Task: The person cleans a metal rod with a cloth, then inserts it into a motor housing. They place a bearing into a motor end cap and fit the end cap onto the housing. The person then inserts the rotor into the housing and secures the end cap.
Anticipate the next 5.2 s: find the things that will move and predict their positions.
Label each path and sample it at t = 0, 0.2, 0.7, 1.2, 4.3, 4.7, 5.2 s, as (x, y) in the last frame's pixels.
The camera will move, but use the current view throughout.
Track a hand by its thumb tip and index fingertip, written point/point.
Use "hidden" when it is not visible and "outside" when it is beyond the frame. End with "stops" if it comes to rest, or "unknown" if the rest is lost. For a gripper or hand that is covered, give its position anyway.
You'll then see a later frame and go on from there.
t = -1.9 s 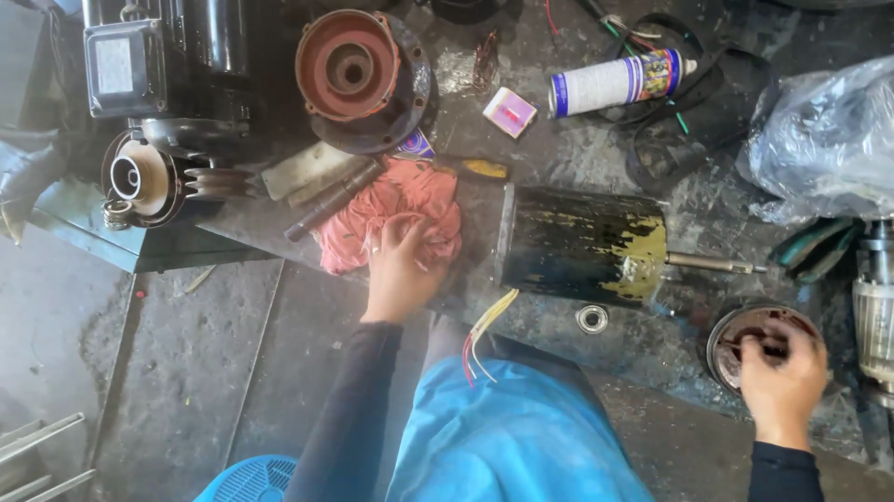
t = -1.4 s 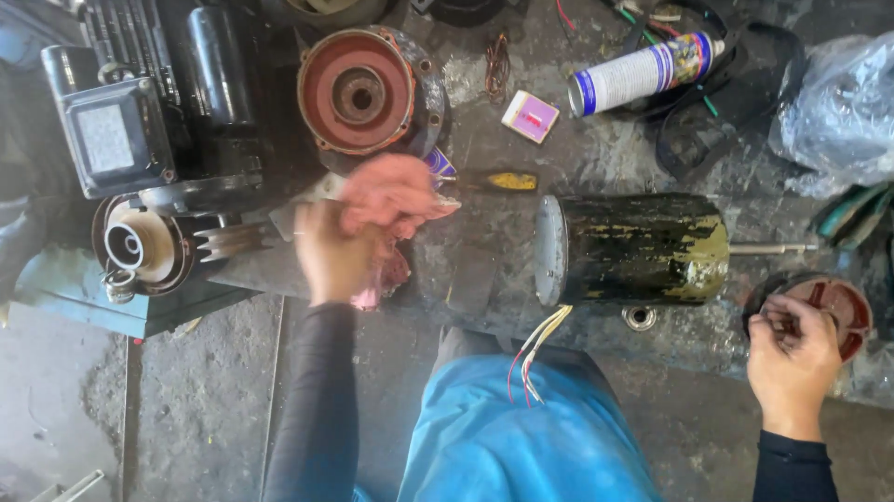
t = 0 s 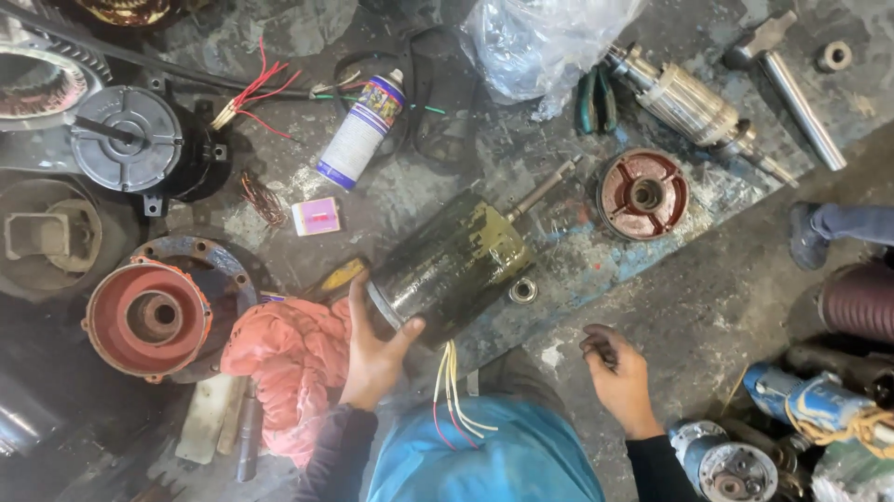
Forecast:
dark cylindrical motor housing with shaft: (450, 269) (450, 269) (446, 270) (446, 269) hidden hidden (428, 249)
left hand: (419, 319)/(363, 272) (418, 320)/(363, 274) (422, 312)/(362, 273) (415, 299)/(362, 273) unknown
right hand: (591, 350)/(583, 332) (592, 309)/(584, 292) (518, 138)/(503, 126) (448, 141)/(450, 134) outside outside outside

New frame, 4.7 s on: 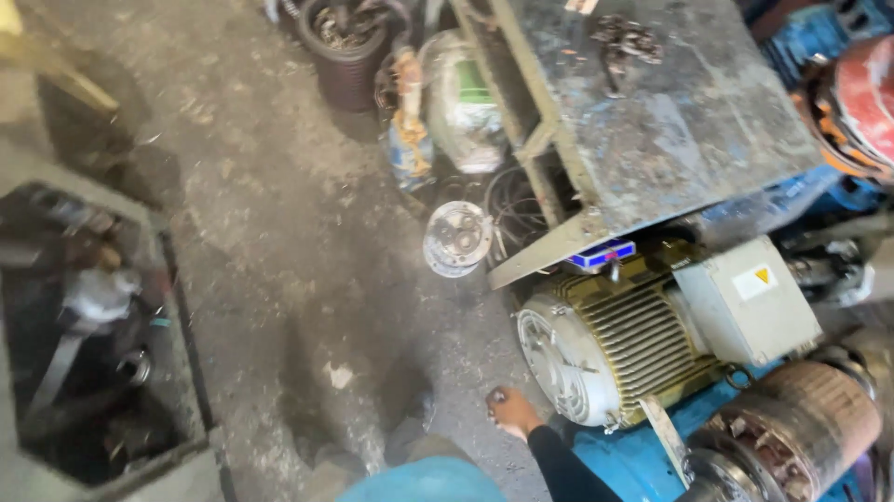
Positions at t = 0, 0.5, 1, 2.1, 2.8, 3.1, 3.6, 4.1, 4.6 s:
right hand: (490, 399)/(486, 402) (401, 371)/(406, 376) (248, 383)/(255, 380) outside outside outside outside outside outside

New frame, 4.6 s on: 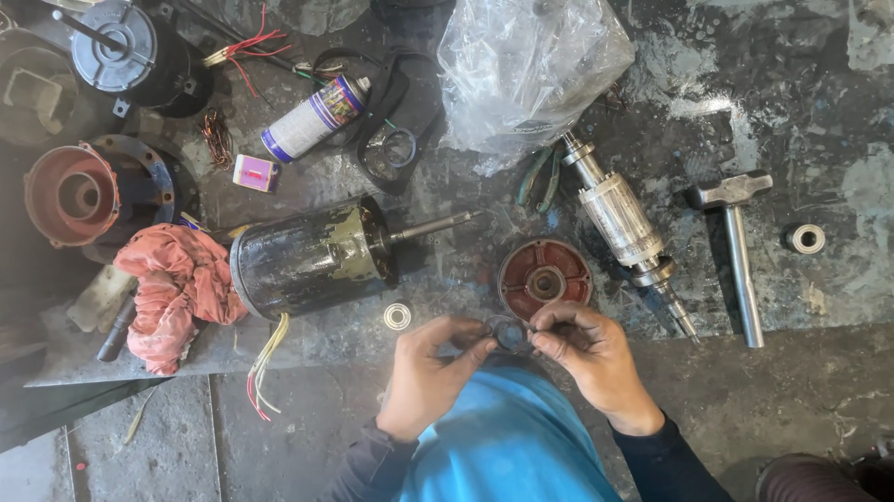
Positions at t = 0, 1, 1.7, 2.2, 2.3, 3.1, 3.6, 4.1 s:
thin dark ring washer: (508, 335) (469, 338) (473, 337) (476, 338) (475, 338) (474, 332) (477, 329) (483, 329)
left hand: (493, 347)/(484, 332) (462, 340)/(459, 335) (465, 341)/(462, 335) (468, 340)/(463, 336) (467, 340)/(462, 335) (465, 334)/(460, 330) (466, 333)/(461, 329) (477, 336)/(471, 331)
right hand: (538, 339)/(537, 330) (559, 280)/(560, 274) (537, 311)/(535, 293) (538, 317)/(538, 290) stops

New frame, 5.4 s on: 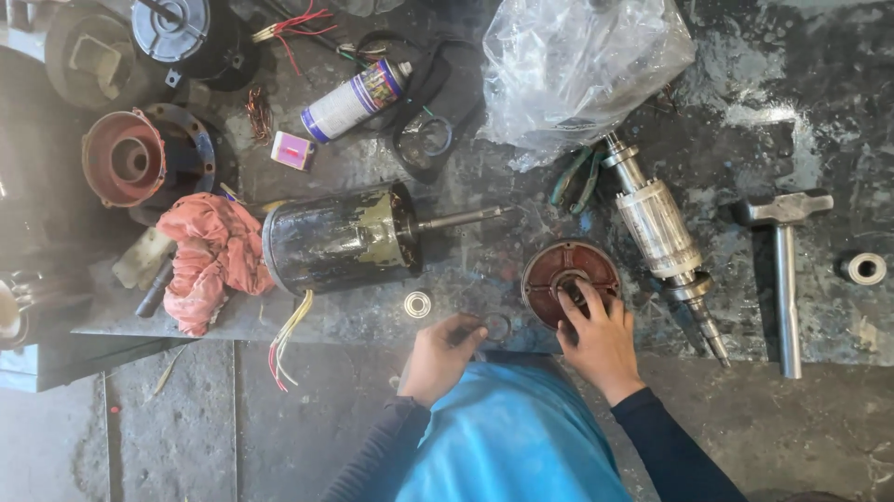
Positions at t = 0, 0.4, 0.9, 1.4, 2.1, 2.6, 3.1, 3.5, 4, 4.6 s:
dark cylindrical motor housing with shaft: (341, 238) (341, 238) (341, 238) (341, 238) (357, 231) (333, 236) (321, 236) (321, 236) (322, 238) (335, 238)
thin dark ring washer: (494, 328) (474, 327) (455, 296) hidden hidden hidden (449, 238) stops
left hand: (488, 331)/(486, 326) (459, 332)/(458, 326) (401, 304)/(407, 290) (248, 216)/(258, 210) (257, 199)/(283, 192) (272, 235)/(281, 221) (264, 268)/(265, 273) (258, 267)/(266, 276) (242, 269)/(248, 277) (199, 282)/(188, 280)
right hand: (563, 325)/(561, 295) (570, 326)/(568, 293) (476, 283)/(469, 283) (527, 252)/(535, 243) (488, 198)/(482, 202) (465, 248)/(475, 245) (401, 275)/(417, 245) (407, 273)/(419, 251) (407, 267)/(413, 252) (419, 260)/(423, 260)

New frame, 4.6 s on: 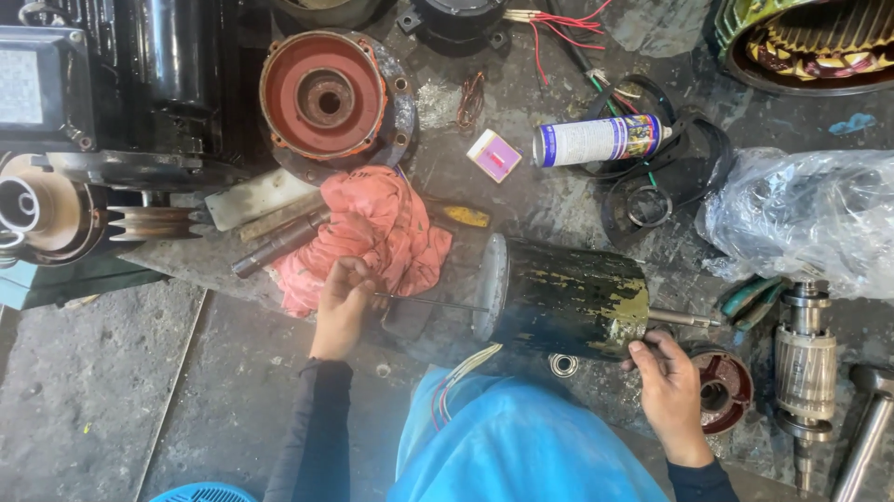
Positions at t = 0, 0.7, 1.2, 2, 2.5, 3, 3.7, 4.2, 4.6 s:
long thin metal rod: (426, 301) (411, 303) (412, 302) (437, 304) (428, 304) (421, 299) (414, 301) (363, 308) (462, 290)
left hand: (371, 284)/(361, 279) (358, 283)/(346, 281) (354, 278)/(353, 277) (391, 290)/(416, 298) (382, 287)/(403, 297) (373, 282)/(396, 293) (357, 283)/(384, 290) (293, 286)/(322, 293) (379, 252)/(406, 266)
right hand: (635, 348)/(629, 344) (632, 350)/(626, 350) (633, 350)/(626, 350) (590, 296)/(588, 284) (591, 294)/(586, 290) (592, 292)/(587, 288) (593, 298)/(589, 290) (591, 296)/(587, 289) (563, 321)/(560, 280)

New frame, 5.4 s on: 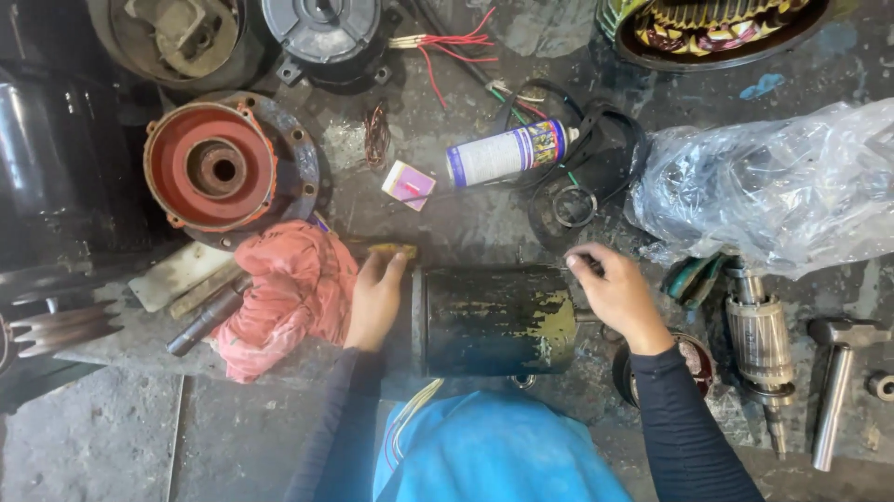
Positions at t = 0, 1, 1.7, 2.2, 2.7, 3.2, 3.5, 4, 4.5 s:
long thin metal rod: hidden (371, 268) (295, 275) (426, 218) (420, 185) (488, 226) (455, 213) (466, 215) (466, 215)
white and blue spray can: (508, 153) (508, 153) (508, 153) (508, 153) (506, 125) (508, 156) stops
left hand: (404, 252)/(402, 252) (317, 260)/(322, 263) (198, 265)/(209, 281) (361, 199)/(377, 213) (396, 205)/(393, 200) (418, 200)/(410, 185) (407, 224)/(408, 210) (409, 361)/(415, 355) (410, 369)/(413, 363)
right hand: (570, 260)/(567, 256) (565, 289)/(566, 275) (566, 291)/(568, 275) (465, 244)/(454, 207) (463, 190)/(451, 177) (507, 222)/(501, 211) (483, 221)/(479, 205) (584, 361)/(576, 345) (557, 389)/(560, 364)

